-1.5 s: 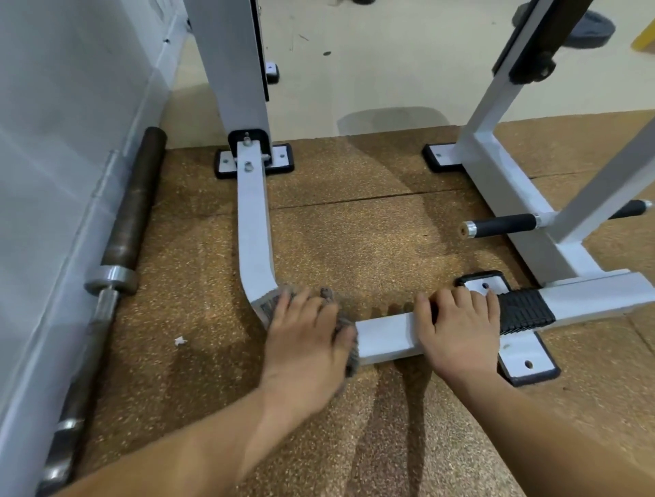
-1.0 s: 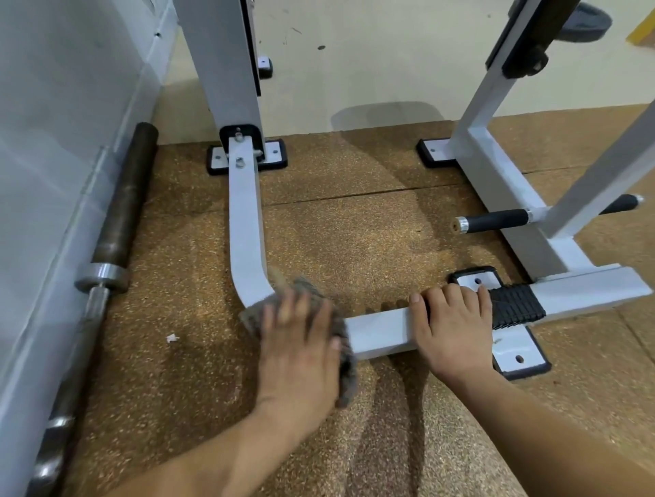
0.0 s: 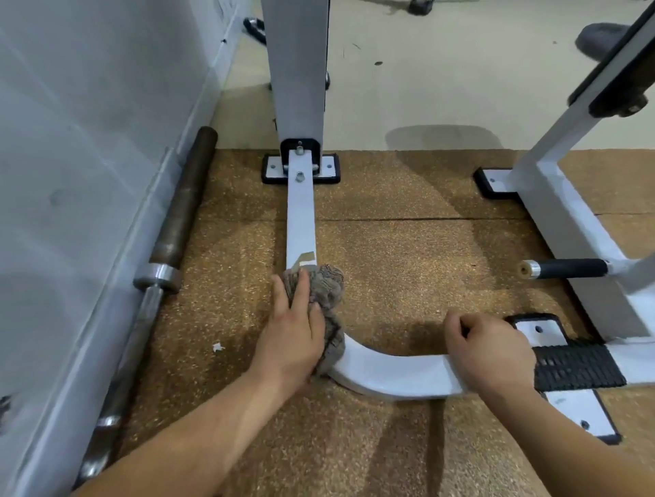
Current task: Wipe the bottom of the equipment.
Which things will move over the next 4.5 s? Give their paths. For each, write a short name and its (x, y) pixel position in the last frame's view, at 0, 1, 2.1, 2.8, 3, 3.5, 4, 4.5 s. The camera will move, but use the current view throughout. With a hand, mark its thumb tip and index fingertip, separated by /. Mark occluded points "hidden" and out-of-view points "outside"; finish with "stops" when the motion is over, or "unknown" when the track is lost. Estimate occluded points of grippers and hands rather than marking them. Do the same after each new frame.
gray-brown striped cleaning cloth: (322, 302) (331, 313) (304, 278) (298, 242) (297, 228) (297, 251) (294, 205) (291, 187)
left hand: (315, 301)/(298, 267) (326, 300)/(300, 264) (266, 296)/(262, 265) (251, 262)/(249, 245) (248, 252)/(244, 244) (248, 257)/(243, 248) (219, 238)/(225, 230) (201, 245)/(206, 232)
right hand: (454, 311)/(467, 353) (455, 314)/(466, 352) (292, 266)/(313, 287) (285, 235)/(312, 240) (283, 222)/(315, 220) (282, 250)/(316, 242) (285, 207)/(317, 198) (285, 189)/(308, 183)

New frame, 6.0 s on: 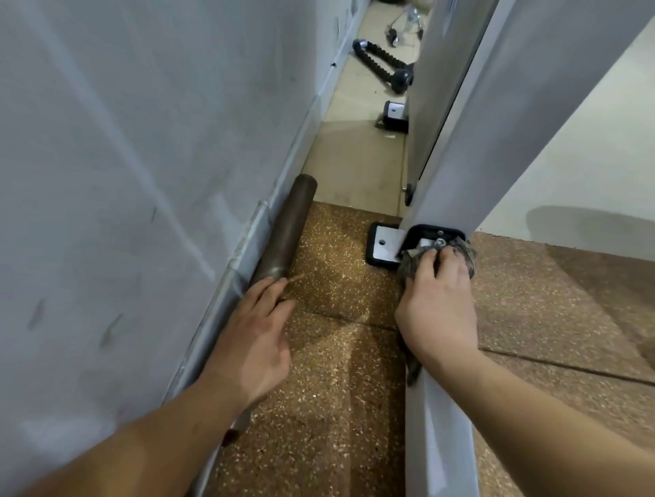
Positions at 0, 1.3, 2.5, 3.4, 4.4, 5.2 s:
gray-brown striped cleaning cloth: (430, 261) (427, 405) (439, 326) (430, 423) (410, 311) (389, 224)
left hand: (284, 333)/(295, 298) (312, 337)/(308, 300) (364, 377)/(386, 363) outside/(386, 443) (413, 319)/(416, 273) (377, 245)/(388, 205)
right hand: (417, 291)/(437, 256) (445, 384)/(435, 387) (400, 308)/(442, 278) (399, 474)/(434, 397) (420, 236)/(398, 268) (419, 265)/(431, 260)

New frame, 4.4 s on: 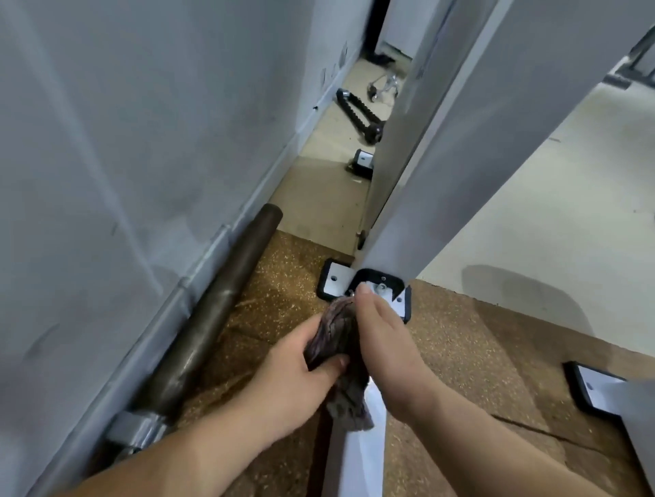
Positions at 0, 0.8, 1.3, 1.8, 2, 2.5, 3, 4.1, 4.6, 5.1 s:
gray-brown striped cleaning cloth: (341, 348) (341, 262) (344, 266) (341, 285) (335, 299) (328, 303) (325, 323) (399, 312) (396, 309) (395, 322)
left hand: (343, 356)/(350, 314) (327, 280)/(343, 245) (336, 278)/(346, 268) (340, 282)/(349, 268) (322, 306)/(338, 293) (331, 287)/(342, 274) (321, 316)/(329, 311) (384, 338)/(378, 330) (372, 343)/(373, 332) (386, 330)/(389, 316)
right hand: (357, 283)/(337, 308) (360, 305)/(372, 301) (362, 307)/(371, 301) (363, 308)/(372, 302) (363, 308)/(373, 301) (363, 307)/(372, 299) (363, 303)/(368, 299) (400, 286)/(398, 280) (404, 286)/(402, 300) (405, 294)/(403, 306)

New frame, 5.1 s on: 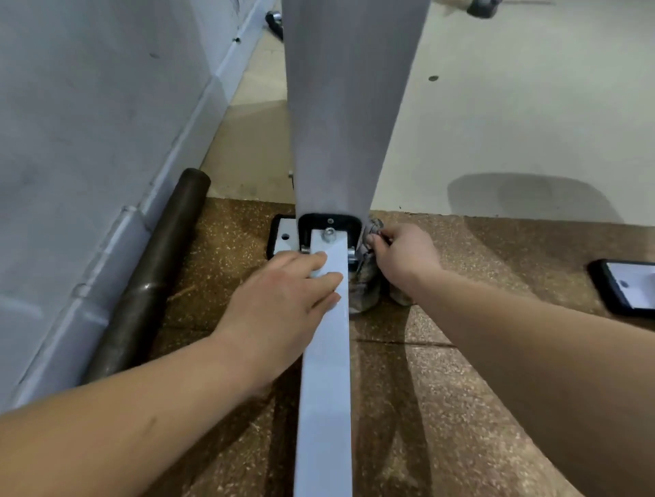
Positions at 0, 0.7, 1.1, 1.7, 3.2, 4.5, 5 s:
gray-brown striped cleaning cloth: (367, 272) (362, 265) (365, 260) (251, 246) (288, 50) outside outside
left hand: (337, 288)/(344, 268) (336, 296)/(341, 283) (337, 290)/(347, 269) (249, 228)/(226, 202) (260, 58)/(279, 28) outside outside
right hand: (372, 235)/(374, 249) (366, 237)/(366, 250) (380, 235)/(370, 242) (312, 257)/(314, 240) (286, 265)/(305, 266) unknown

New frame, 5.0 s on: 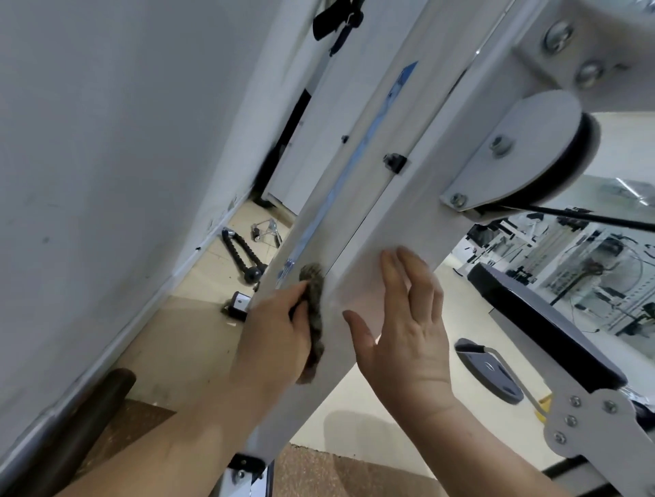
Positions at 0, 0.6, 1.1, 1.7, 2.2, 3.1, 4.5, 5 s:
gray-brown striped cleaning cloth: (313, 318) (338, 289) (339, 290) (394, 264) (410, 232) (370, 283) (329, 343) (283, 387)
left hand: (301, 297)/(319, 297) (325, 265)/(332, 274) (342, 284)/(335, 280) (329, 284)/(344, 251) (365, 273)/(389, 254) (280, 321)/(285, 293) (263, 379)/(272, 358) (246, 408)/(255, 388)
right hand: (354, 311)/(394, 254) (376, 289)/(414, 232) (387, 296)/(393, 284) (412, 274)/(425, 255) (382, 273)/(403, 228) (352, 300)/(358, 281) (317, 365)/(314, 352) (269, 406)/(270, 391)

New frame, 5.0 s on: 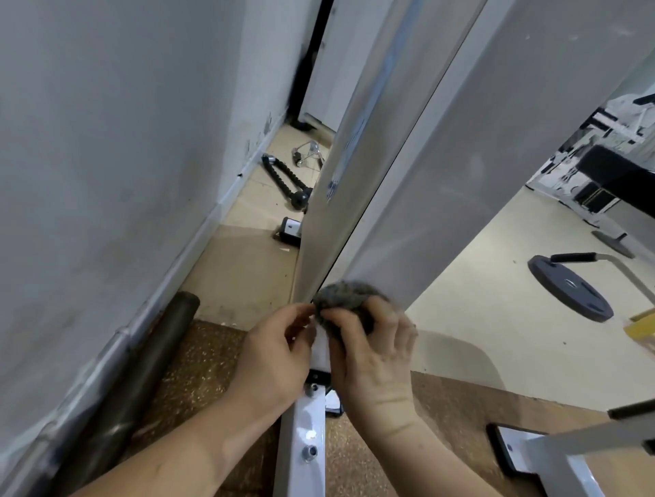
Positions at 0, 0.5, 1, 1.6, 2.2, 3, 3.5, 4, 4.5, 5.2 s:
gray-brown striped cleaning cloth: (349, 303) (347, 320) (335, 355) (306, 365) (444, 176) (344, 335) (320, 456) outside hidden hidden
left hand: (309, 326)/(317, 306) (297, 346)/(299, 333) (291, 362)/(293, 345) (277, 377)/(284, 357) (336, 295)/(338, 273) (343, 356)/(343, 286) (309, 428)/(311, 375) (474, 479)/(531, 450) unknown
right hand: (335, 324)/(335, 307) (321, 334)/(336, 330) (318, 368)/(324, 354) (298, 383)/(292, 371) (436, 192)/(434, 171) (351, 292)/(354, 283) (368, 358)/(345, 387) (552, 408)/(497, 475) unknown

